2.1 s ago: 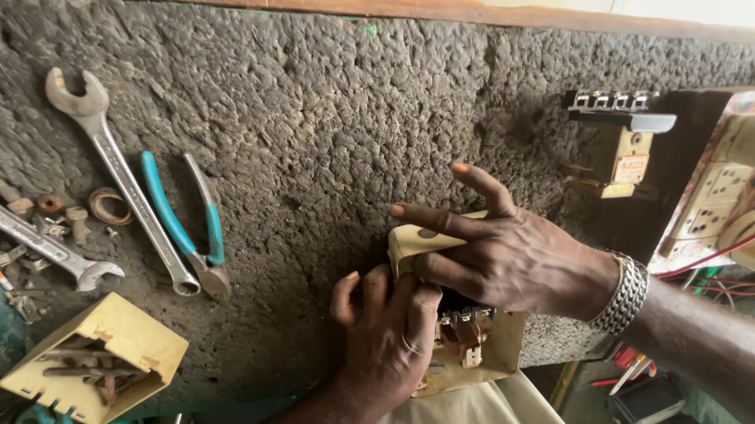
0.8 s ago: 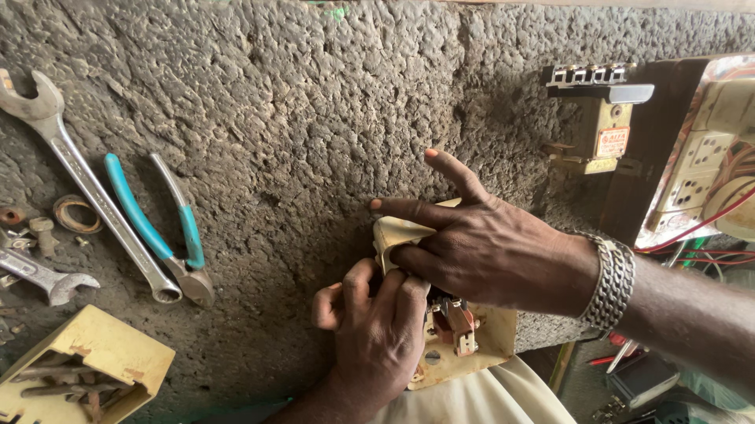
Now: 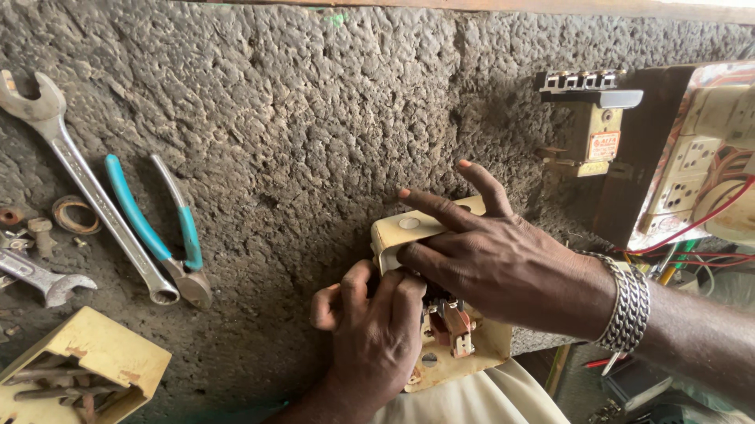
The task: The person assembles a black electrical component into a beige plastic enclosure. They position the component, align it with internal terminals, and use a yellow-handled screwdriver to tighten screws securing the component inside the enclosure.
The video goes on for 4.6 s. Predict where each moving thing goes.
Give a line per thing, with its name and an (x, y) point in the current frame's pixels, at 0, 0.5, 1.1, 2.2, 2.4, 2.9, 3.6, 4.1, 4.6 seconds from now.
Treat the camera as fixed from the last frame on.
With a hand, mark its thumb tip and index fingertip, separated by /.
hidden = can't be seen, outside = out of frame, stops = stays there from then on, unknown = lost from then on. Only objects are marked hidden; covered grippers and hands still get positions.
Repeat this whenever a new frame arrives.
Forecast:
black electrical terminal block: (436, 297) (448, 298) (447, 293) (430, 308) (431, 312) (441, 311) (441, 303) stops
left hand: (420, 298)/(412, 276) (412, 294)/(408, 277) (396, 293)/(398, 289) (406, 289)/(401, 293) (405, 296)/(399, 306) (411, 294)/(404, 299) (414, 293)/(414, 274) (409, 299)/(416, 277) (406, 298)/(414, 274)
right hand: (436, 276)/(414, 258) (411, 271)/(387, 260) (418, 262)/(410, 269) (415, 269)/(399, 280) (417, 275)/(411, 282) (428, 269)/(420, 276) (456, 275)/(439, 276) (448, 280)/(453, 279) (449, 273)/(462, 276)

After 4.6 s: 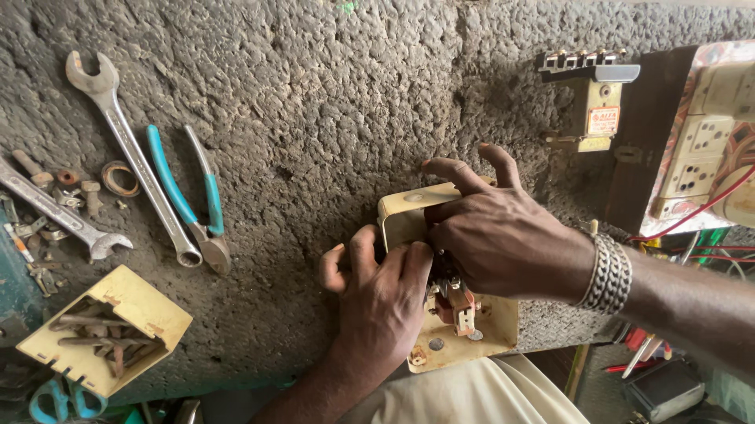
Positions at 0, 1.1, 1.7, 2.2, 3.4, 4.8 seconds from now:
black electrical terminal block: (444, 273) (445, 272) (457, 264) (448, 266) (424, 255) (444, 270)
left hand: (412, 273)/(419, 248) (415, 272)/(421, 248) (403, 270)/(422, 247) (430, 278)/(428, 255) (420, 275)/(404, 252) (428, 272)/(421, 260)
right hand: (454, 247)/(466, 251) (448, 251)/(441, 242) (512, 247)/(481, 231) outside (676, 276)/(685, 265) (461, 248)/(461, 222)

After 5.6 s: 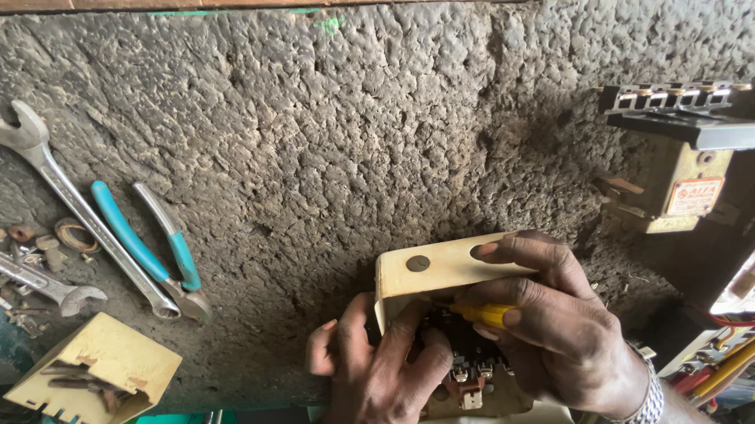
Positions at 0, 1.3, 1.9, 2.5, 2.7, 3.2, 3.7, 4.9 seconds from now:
yellow-handled screwdriver: (491, 314) (492, 312) (491, 312) (494, 308) (495, 309) (495, 307) (510, 312) (493, 308)
left hand: (449, 365)/(433, 338) (440, 356)/(429, 340) (451, 366)/(432, 336) (442, 349)/(431, 331) (440, 352)/(431, 335) (445, 359)/(428, 340) (447, 359)/(436, 339) (437, 347)/(432, 335)
right hand: (479, 328)/(493, 315) (478, 322)/(484, 323) (495, 328)/(490, 325) (499, 318)/(517, 314) (506, 318)/(509, 319) (479, 309)/(472, 306) (517, 350)/(539, 322) (500, 311)/(510, 301)

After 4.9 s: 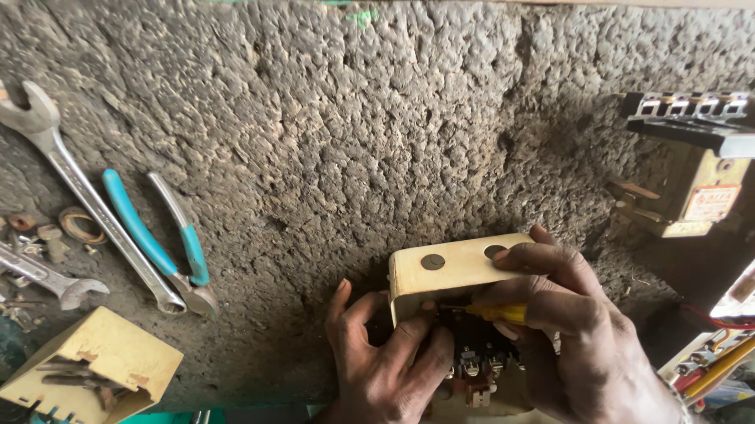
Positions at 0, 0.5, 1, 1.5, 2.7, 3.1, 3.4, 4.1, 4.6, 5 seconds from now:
black electrical terminal block: (472, 344) (473, 343) (467, 337) (469, 339) (473, 334) (462, 333) (468, 308) outside outside outside
yellow-handled screwdriver: (507, 312) (518, 310) (504, 307) (503, 308) (498, 304) (493, 305) (626, 376) outside outside outside
left hand: (443, 349)/(439, 337) (440, 349)/(440, 330) (441, 346)/(438, 334) (442, 352)/(437, 337) (445, 340)/(442, 325) (453, 339)/(442, 318) (434, 329)/(430, 302) outside/(456, 394) outside outside/(520, 393)
right hand: (512, 315)/(528, 305) (505, 316)/(547, 304) (501, 323)/(527, 306) (501, 319)/(523, 296) (502, 314)/(515, 293) (479, 310)/(499, 290) (602, 358)/(711, 381) outside outside outside

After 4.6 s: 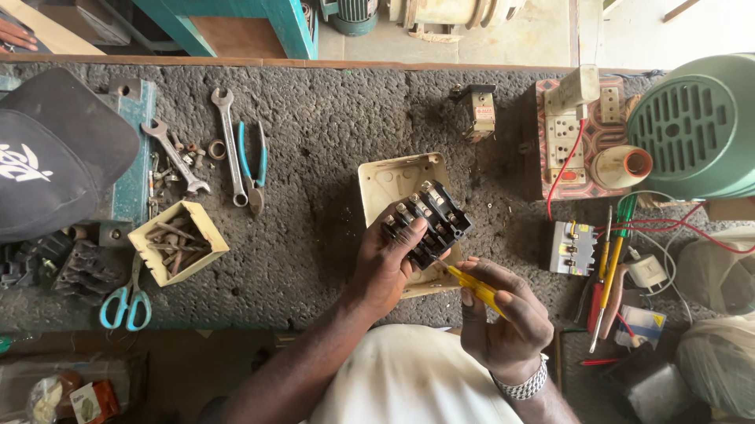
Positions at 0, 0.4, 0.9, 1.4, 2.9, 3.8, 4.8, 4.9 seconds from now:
black electrical terminal block: (427, 224) (420, 225) (413, 224) (418, 245) (425, 295) (430, 317) (432, 311) (435, 309)
yellow-handled screwdriver: (474, 286) (439, 274) (455, 304) (495, 269) (474, 271) stops
left hand: (418, 220)/(428, 207) (422, 223)/(426, 208) (392, 211)/(409, 207) (384, 218)/(422, 214) (438, 327)/(409, 259) (434, 322)/(425, 294) (439, 316)/(407, 271) (441, 311)/(415, 271)
right hand: (467, 287)/(498, 284) (444, 286)/(449, 283) (459, 317)/(459, 300) (472, 264)/(480, 242) (485, 220)/(486, 213) (433, 290)/(431, 279) stops

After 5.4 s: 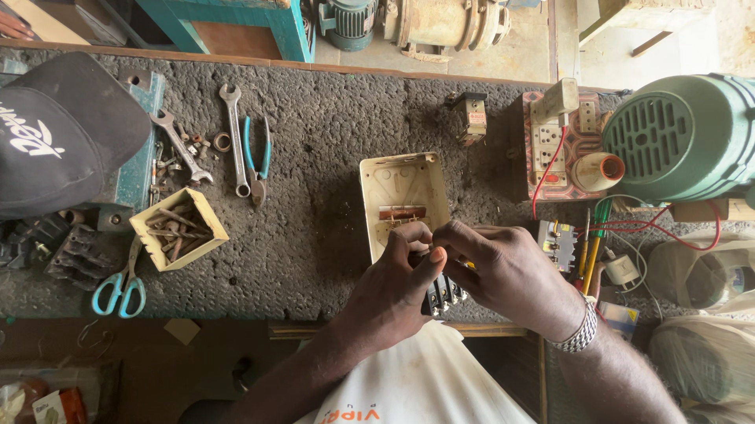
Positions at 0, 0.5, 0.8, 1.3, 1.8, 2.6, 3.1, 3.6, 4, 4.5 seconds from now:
black electrical terminal block: (440, 290) (441, 292) (443, 282) (419, 262) (424, 256) (427, 250) (421, 253) (421, 252) (417, 246) (406, 244)
left hand: (440, 293)/(443, 248) (441, 293)/(446, 256) (450, 309)/(404, 236) (426, 291)/(404, 217) (434, 300)/(396, 236) (435, 302)/(395, 228) (431, 290)/(392, 214) (429, 295)/(396, 216) (429, 299)/(396, 211) (397, 265)/(399, 200)
right hand: (441, 267)/(441, 245) (446, 269)/(439, 246) (459, 257)/(460, 246) (499, 239)/(491, 227) (447, 285)/(438, 231) (447, 283)/(443, 222) (415, 307)/(421, 223) (415, 313)/(424, 218) (426, 294)/(445, 206) (474, 279)/(484, 252)

